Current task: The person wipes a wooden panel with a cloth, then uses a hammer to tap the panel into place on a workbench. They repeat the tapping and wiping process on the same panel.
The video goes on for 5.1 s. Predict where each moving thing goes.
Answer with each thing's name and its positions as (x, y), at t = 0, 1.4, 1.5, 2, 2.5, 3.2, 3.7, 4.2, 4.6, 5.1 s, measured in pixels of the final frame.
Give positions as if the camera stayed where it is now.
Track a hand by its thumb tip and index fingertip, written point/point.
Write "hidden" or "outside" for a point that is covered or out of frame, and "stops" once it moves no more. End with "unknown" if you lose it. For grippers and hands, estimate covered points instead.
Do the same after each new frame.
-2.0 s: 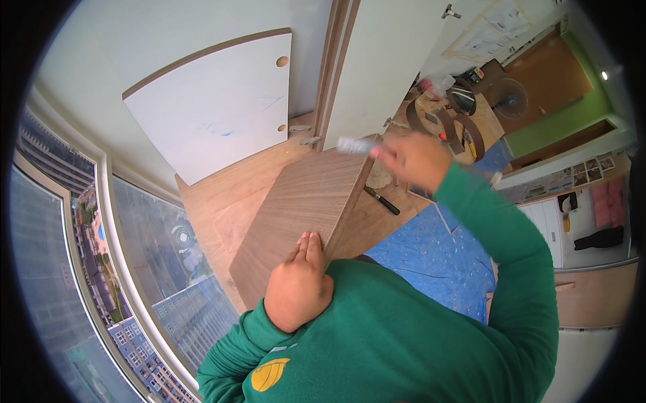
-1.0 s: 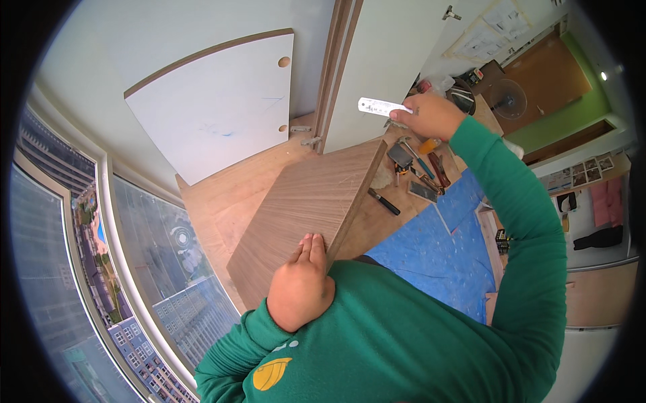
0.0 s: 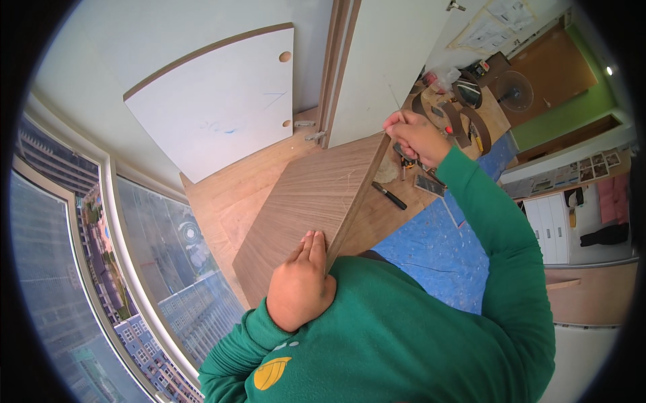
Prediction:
brown wood-grain panel: (306, 210) (274, 236) (274, 238) (291, 233) (312, 243) (326, 242) (318, 237) (324, 246) (324, 249) (322, 251)
steel ruler: (419, 153) (375, 167) (375, 168) (384, 174) (408, 210) (395, 252) (412, 273) (399, 279) (392, 255) (382, 270)
left hand: (322, 275)/(318, 232) (241, 342)/(226, 289) (256, 337)/(231, 292) (285, 302)/(261, 290) (327, 320)/(311, 306) (346, 313)/(360, 298) (339, 311)/(353, 296) (340, 229)/(332, 209) (339, 222)/(329, 201) (339, 221)/(328, 199)
right hand: (385, 130)/(387, 129) (337, 170)/(336, 133) (336, 167)/(335, 131) (347, 169)/(344, 130) (396, 179)/(388, 171) (388, 229)/(388, 230) (406, 248)/(387, 262) (396, 263)/(389, 268) (387, 244)/(386, 247) (372, 286)/(371, 282)

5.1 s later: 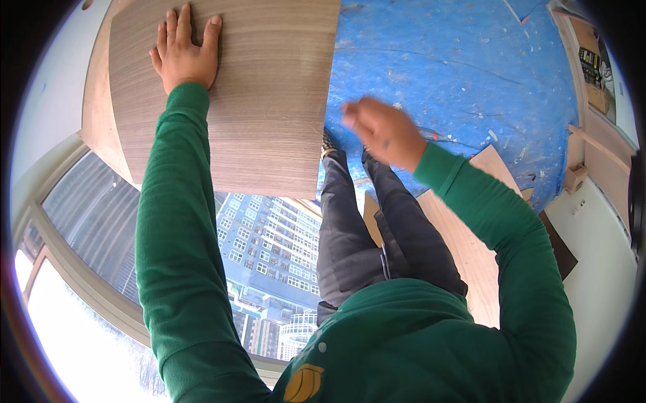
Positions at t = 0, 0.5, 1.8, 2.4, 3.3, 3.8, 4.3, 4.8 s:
brown wood-grain panel: (222, 86) hidden (220, 93) (220, 100) hidden hidden hidden (218, 96)
steel ruler: (372, 76) (358, 112) (354, 167) (347, 172) (350, 192) (348, 142) (355, 178) (353, 199)
right hand: (348, 120)/(347, 109) (337, 118)/(328, 108) (329, 174)/(319, 166) (325, 173)/(315, 166) (326, 198)/(316, 191) (328, 150)/(321, 141) (329, 185)/(321, 174) (325, 205)/(319, 200)

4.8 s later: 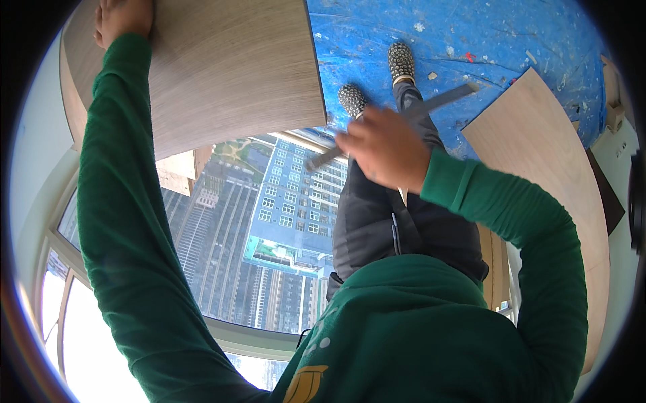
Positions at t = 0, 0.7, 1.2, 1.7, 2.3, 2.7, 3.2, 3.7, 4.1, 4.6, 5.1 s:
brown wood-grain panel: (192, 46) (190, 41) (186, 33) (186, 31) (187, 29) (187, 27) hidden hidden hidden (185, 29) (185, 29)
steel ruler: (392, 123) (382, 96) (374, 77) outside (336, 13) (388, 138) (370, 99) (357, 67) (368, 77) (382, 15) (380, 12)
right hand: (354, 137)/(345, 131) outside (355, 91)/(347, 84) outside (311, 30)/outside (360, 147)/(337, 126) (342, 110)/(332, 108) (336, 73)/(322, 69) (344, 95)/(338, 91) (350, 36)/(340, 26) (343, 34)/(344, 29)

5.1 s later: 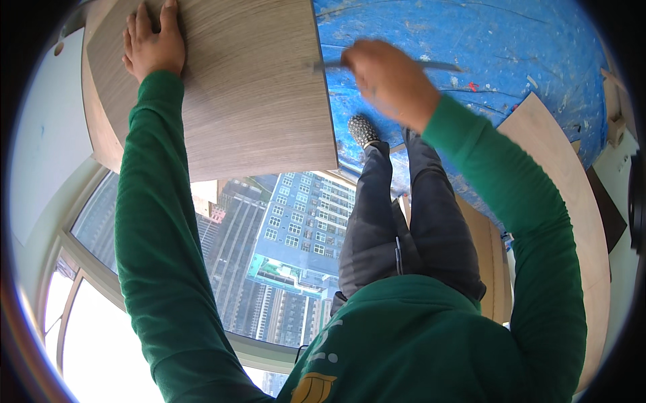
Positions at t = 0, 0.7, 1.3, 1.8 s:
steel ruler: (386, 63) (373, 134) (373, 173) (380, 178)
right hand: (353, 85)/(354, 80) (330, 127)/(337, 134) (336, 170)/(342, 165) (342, 164)/(353, 165)

